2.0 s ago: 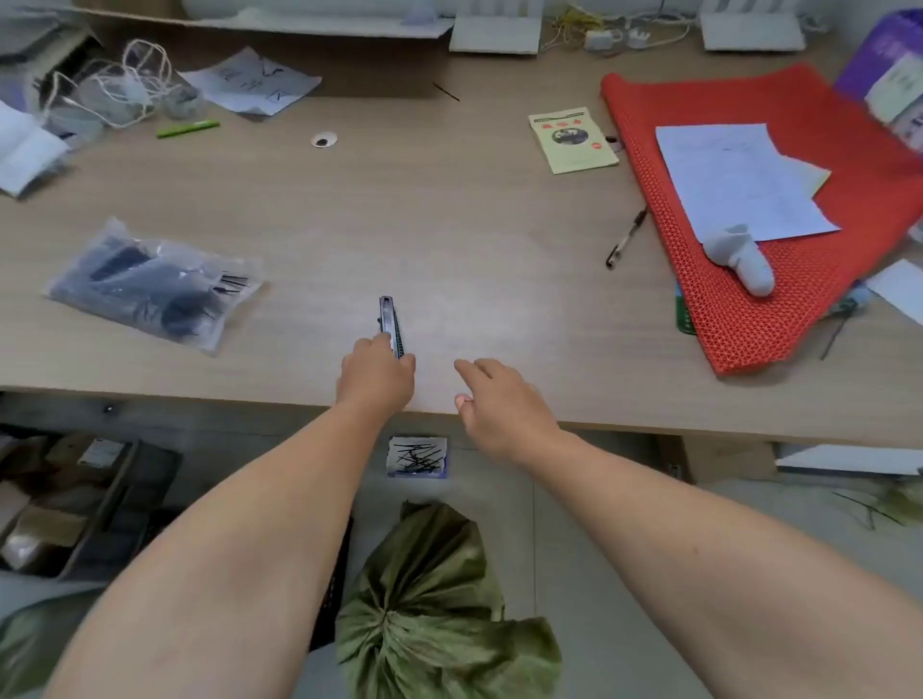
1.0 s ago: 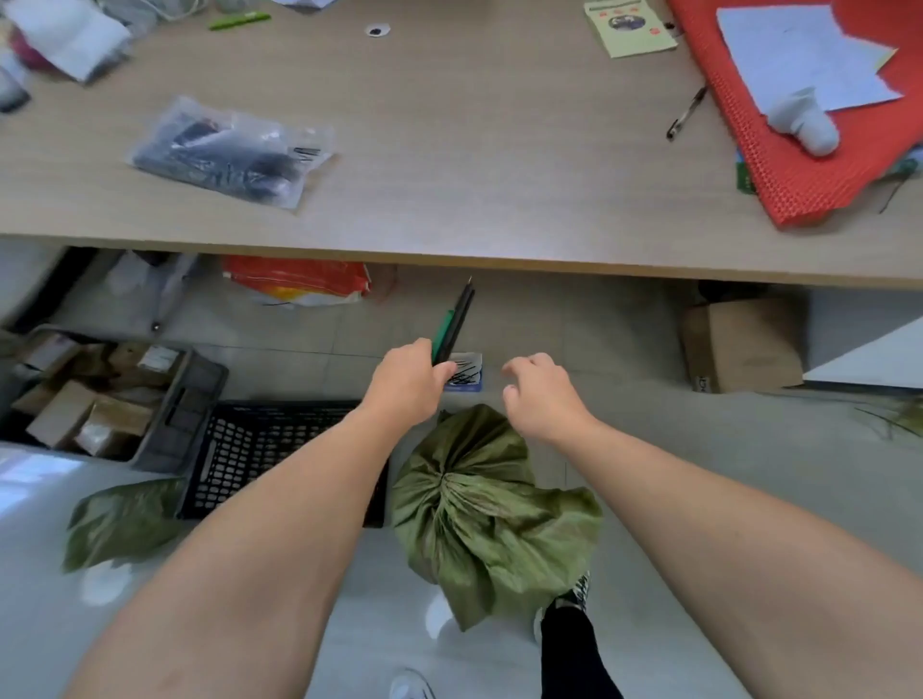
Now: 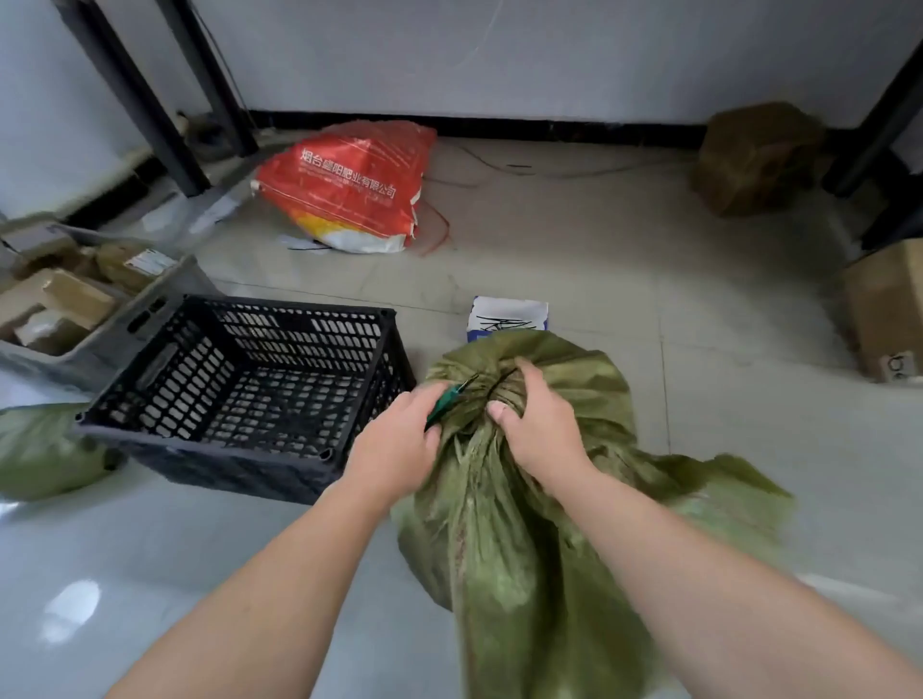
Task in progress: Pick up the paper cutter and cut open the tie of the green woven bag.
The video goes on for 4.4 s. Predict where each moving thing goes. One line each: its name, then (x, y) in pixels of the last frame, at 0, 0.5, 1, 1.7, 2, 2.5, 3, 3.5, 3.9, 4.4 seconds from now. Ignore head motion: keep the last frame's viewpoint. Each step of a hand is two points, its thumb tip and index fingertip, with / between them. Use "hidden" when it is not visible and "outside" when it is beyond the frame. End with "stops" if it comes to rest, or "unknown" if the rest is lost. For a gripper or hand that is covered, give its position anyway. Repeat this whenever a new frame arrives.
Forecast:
green and black paper cutter: (444, 404) (470, 427) (473, 425) (469, 440) (472, 439) (479, 445) (501, 427) (516, 404) (506, 393) (484, 361)
large green woven bag: (548, 512) (553, 524) (556, 524) (553, 531) (553, 530) (553, 535) (554, 540) (554, 537) (551, 531) (550, 518)
left hand: (437, 423)/(449, 378) (460, 437)/(465, 395) (449, 443)/(469, 397) (467, 452)/(483, 418) (466, 451)/(467, 462) (492, 466)/(463, 451) (514, 433)/(474, 433) (484, 424)/(488, 416) (511, 398)/(484, 421) (532, 391)/(507, 391)
right hand: (493, 402)/(516, 358) (535, 424)/(533, 391) (537, 412)/(533, 393) (545, 426)/(528, 419) (508, 430)/(516, 415) (518, 423)/(513, 432) (531, 399)/(522, 413) (554, 395)/(546, 414) (543, 383)/(534, 390) (547, 377)/(526, 377)

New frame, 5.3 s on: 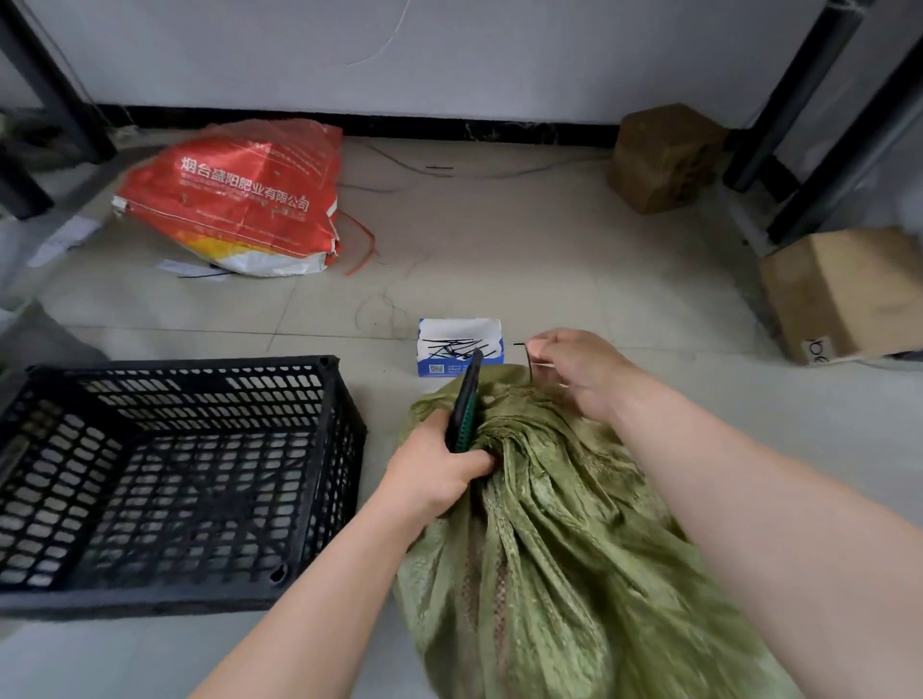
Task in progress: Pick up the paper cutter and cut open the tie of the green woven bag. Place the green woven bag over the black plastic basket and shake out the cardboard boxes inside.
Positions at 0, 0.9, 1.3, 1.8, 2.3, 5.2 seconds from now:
green and black paper cutter: (463, 409) (479, 361) (468, 375) (467, 370) (470, 369) (458, 614)
large green woven bag: (555, 548) (546, 423) (519, 402) (536, 423) (571, 506) (610, 560)
black zip tie: (526, 357) (490, 323) (462, 334) (456, 329) stops
left hand: (496, 459)/(480, 430) (513, 384)/(477, 368) (507, 395)/(468, 370) (505, 396)/(472, 376) (508, 398)/(474, 379) (488, 496)/(493, 512)
right hand: (527, 350)/(526, 350) (500, 315)/(493, 319) (476, 325)/(466, 327) (499, 318)/(494, 324) (506, 356)/(505, 369) (524, 451)/(552, 358)

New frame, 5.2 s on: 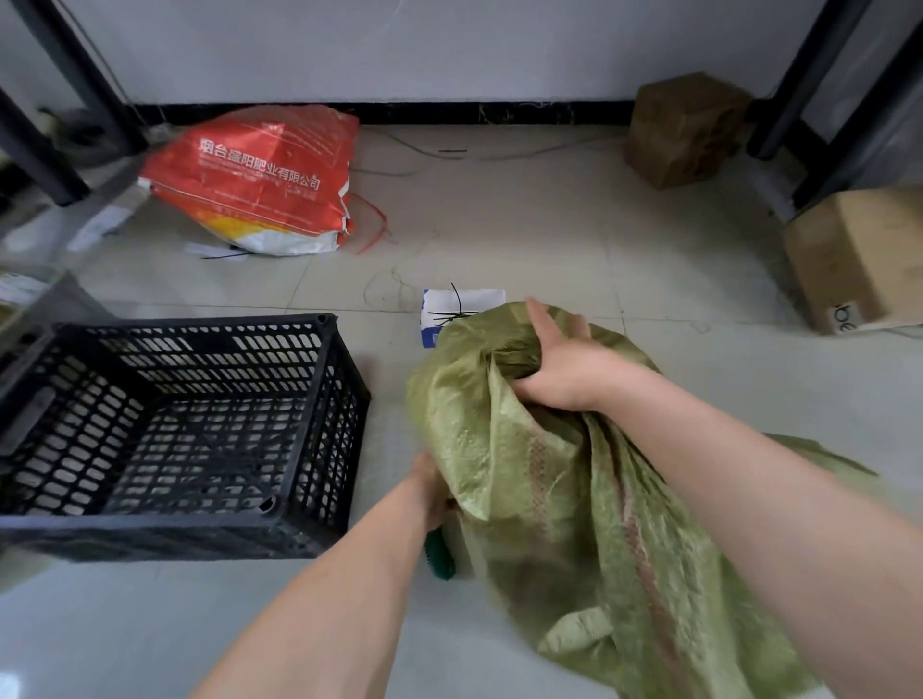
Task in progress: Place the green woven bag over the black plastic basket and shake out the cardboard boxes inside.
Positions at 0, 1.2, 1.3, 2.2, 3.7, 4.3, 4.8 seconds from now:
large green woven bag: (584, 490) hidden hidden hidden outside outside outside

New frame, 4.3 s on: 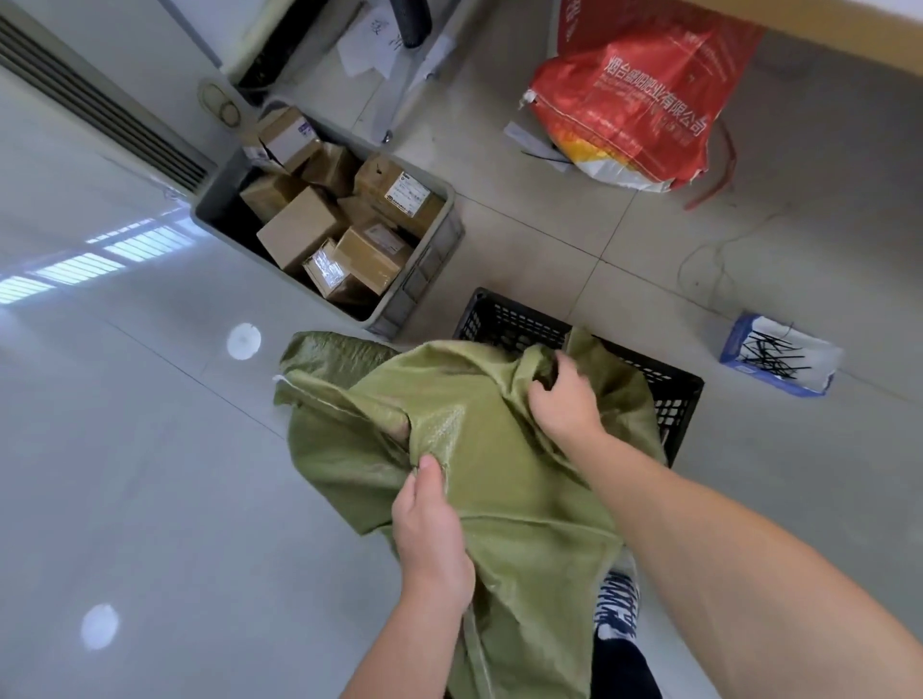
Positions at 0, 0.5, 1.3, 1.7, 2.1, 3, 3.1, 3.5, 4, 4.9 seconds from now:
large green woven bag: (483, 476) (509, 453) (511, 434) (519, 438) (532, 431) (604, 485) (607, 486) (636, 506) (653, 508) (695, 520)
left hand: (430, 453)/(444, 449) (482, 389)/(495, 392) (462, 379)/(407, 344) (438, 392)/(419, 395) (502, 373)/(467, 339) (555, 388)/(547, 370) (543, 402)/(542, 389) (528, 418)/(524, 429) (527, 377)/(507, 409) (551, 362)/(523, 405)
right hand: (533, 380)/(558, 354) (562, 403)/(577, 391) (629, 471)/(617, 453) (648, 466)/(648, 471) (633, 446)/(661, 433) (712, 455)/(733, 399) (740, 458)/(755, 389) (811, 496)/(813, 404) (859, 470)/(818, 402) outside/(910, 388)

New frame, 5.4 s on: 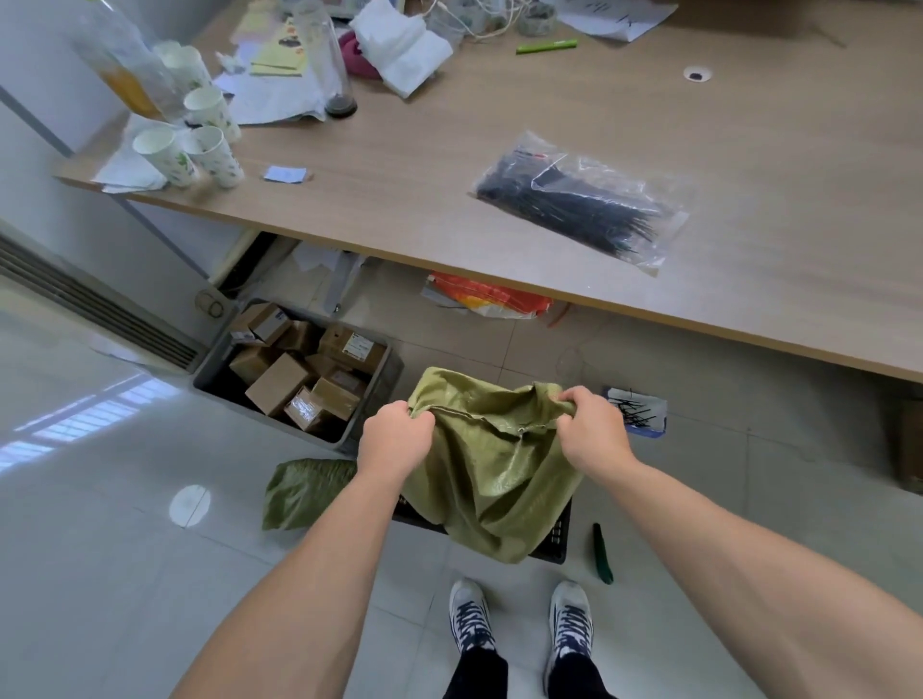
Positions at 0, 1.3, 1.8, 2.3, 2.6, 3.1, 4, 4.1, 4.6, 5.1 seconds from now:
large green woven bag: (490, 461) (499, 467) (503, 475) (509, 461) (517, 464) (522, 455) (530, 462) (532, 450) (527, 468) (564, 492)
left hand: (420, 416)/(412, 431) (413, 393)/(410, 415) (389, 381)/(387, 405) (402, 331)/(403, 365) (389, 329)/(390, 366) (379, 275)/(381, 321) (365, 221)/(352, 284) (322, 178)/(313, 238) (376, 180)/(378, 215) (628, 274)/(584, 120)
right hand: (569, 413)/(559, 395) (593, 394)/(575, 384) (627, 370)/(605, 360) (626, 334)/(606, 329) (641, 329)/(622, 326) (664, 291)/(637, 286) (671, 215)/(635, 208) (704, 170)/(652, 150) (668, 189)/(628, 173) (619, 107)/(593, 56)

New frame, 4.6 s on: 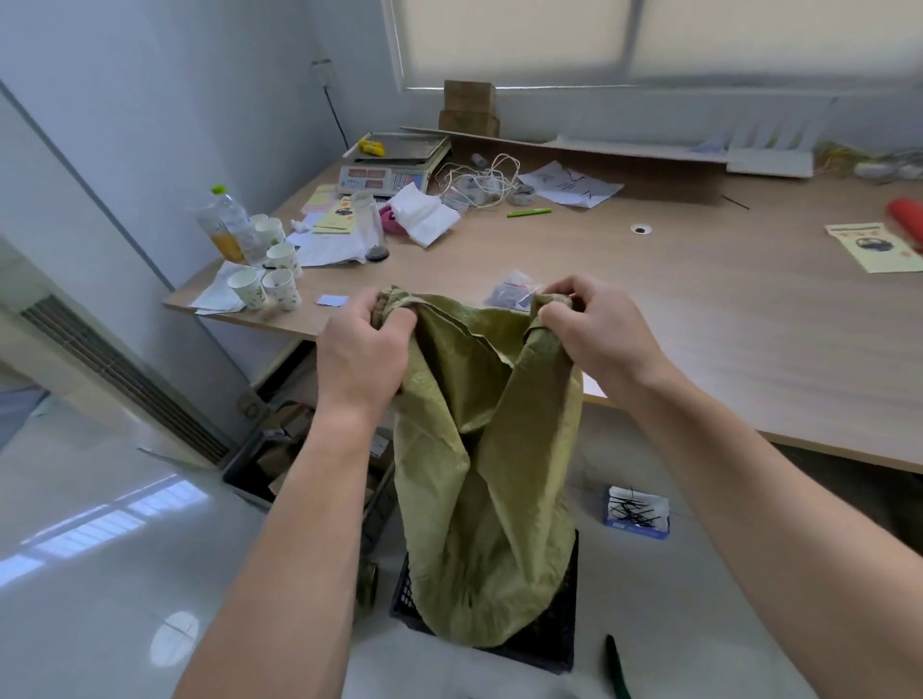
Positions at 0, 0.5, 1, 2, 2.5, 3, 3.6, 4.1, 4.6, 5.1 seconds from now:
large green woven bag: (483, 464) (494, 459) (493, 443) (480, 417) (500, 442) (502, 451) (459, 412) (452, 410) (482, 422) (486, 368)
left hand: (404, 307)/(403, 323) (500, 340)/(491, 283) (338, 296)/(379, 282) (364, 296)/(385, 290) (483, 263)/(480, 255) (476, 252)/(500, 239) (379, 216)/(392, 215) (356, 230)/(375, 208) (381, 272)/(392, 274) (386, 271)/(406, 260)
right hand: (547, 310)/(531, 302) (505, 279)/(497, 258) (608, 268)/(563, 242) (600, 223)/(593, 197) (527, 222)/(525, 187) (496, 252)/(508, 239) (512, 353)/(467, 254) (511, 271)/(513, 262) (528, 270)/(532, 252) (547, 135)/(560, 114)

